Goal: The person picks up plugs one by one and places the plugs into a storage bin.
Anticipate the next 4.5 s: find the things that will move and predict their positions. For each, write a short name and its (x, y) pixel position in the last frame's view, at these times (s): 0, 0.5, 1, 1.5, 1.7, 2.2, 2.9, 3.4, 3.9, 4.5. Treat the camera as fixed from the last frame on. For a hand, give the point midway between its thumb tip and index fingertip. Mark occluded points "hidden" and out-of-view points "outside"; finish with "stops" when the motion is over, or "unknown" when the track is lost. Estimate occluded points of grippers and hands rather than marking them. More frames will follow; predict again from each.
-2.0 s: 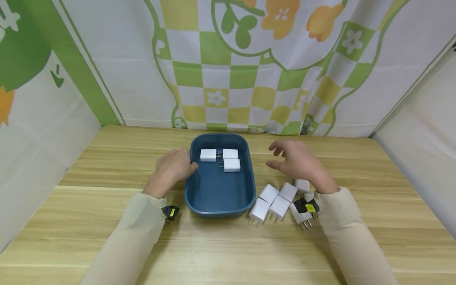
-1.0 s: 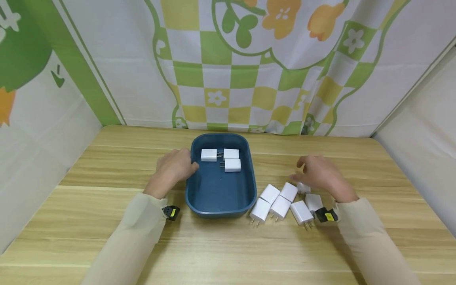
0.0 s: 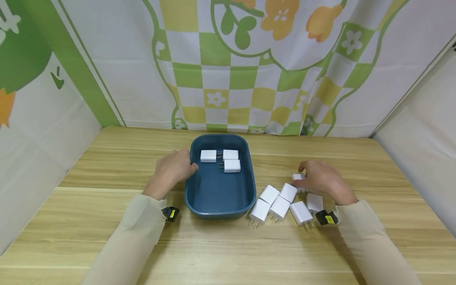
white plug adapter: (299, 181) (299, 179) (300, 179) (300, 179) (300, 177) (297, 172) (285, 166) (266, 155) (239, 149) (217, 149)
right hand: (288, 177) (290, 177) (292, 182) (292, 181) (292, 179) (287, 172) (277, 166) (257, 156) (230, 150) (209, 149)

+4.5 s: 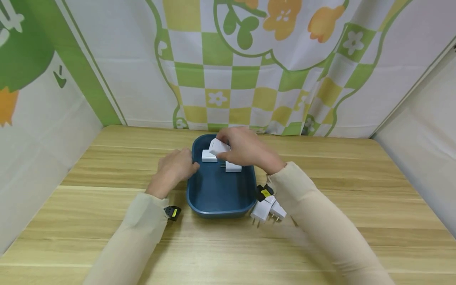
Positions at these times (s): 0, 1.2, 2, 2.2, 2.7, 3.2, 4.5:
white plug adapter: (219, 148) (207, 160) (208, 166) stops
right hand: (211, 149) (201, 161) (202, 166) (202, 166) (202, 165) (202, 164) (200, 158)

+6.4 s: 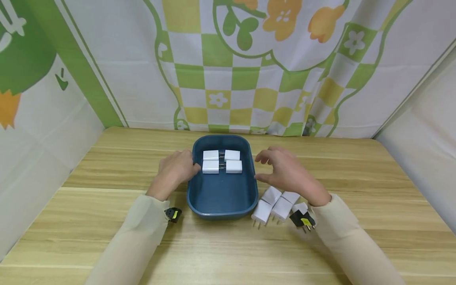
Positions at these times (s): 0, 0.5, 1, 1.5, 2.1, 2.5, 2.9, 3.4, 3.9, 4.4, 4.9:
white plug adapter: (271, 196) (271, 196) (269, 195) (268, 194) (268, 192) (268, 192) (270, 187) (273, 179) (271, 170) (256, 162) (238, 160)
right hand: (249, 170) (258, 179) (262, 190) (262, 194) (260, 193) (259, 193) (261, 188) (263, 179) (263, 171) (248, 164) (229, 162)

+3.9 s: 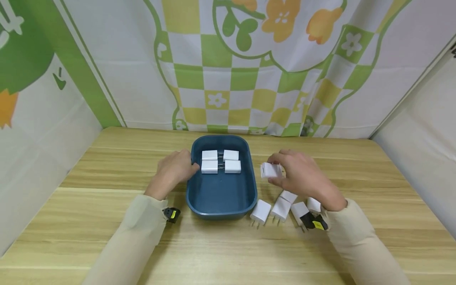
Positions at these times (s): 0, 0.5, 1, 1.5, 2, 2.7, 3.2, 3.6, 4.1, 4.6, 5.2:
white plug adapter: (270, 170) (255, 162) (238, 160) (220, 160) (212, 167) (206, 172) (206, 178) (206, 179) (206, 178) stops
right hand: (262, 171) (247, 164) (228, 162) (213, 162) (205, 169) (203, 174) (203, 180) (203, 181) (203, 179) (202, 176) (208, 168)

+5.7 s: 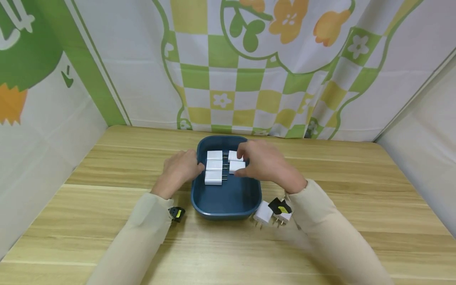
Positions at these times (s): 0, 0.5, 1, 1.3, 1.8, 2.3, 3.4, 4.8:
white plug adapter: (264, 212) (264, 212) (264, 212) (264, 212) (264, 212) (268, 213) (272, 215) (274, 195)
right hand: (231, 167) (253, 171) (264, 179) (263, 188) (259, 206) (262, 213) (268, 218) (263, 198)

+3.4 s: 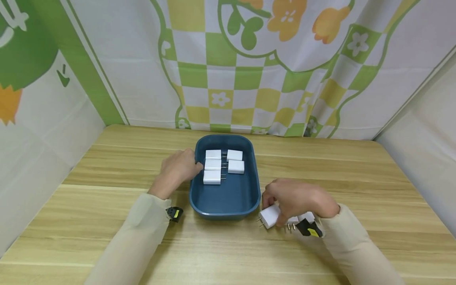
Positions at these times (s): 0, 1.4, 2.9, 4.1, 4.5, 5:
white plug adapter: (270, 216) (271, 197) (236, 171) (234, 176) stops
right hand: (266, 218) (262, 198) (229, 173) (232, 178) stops

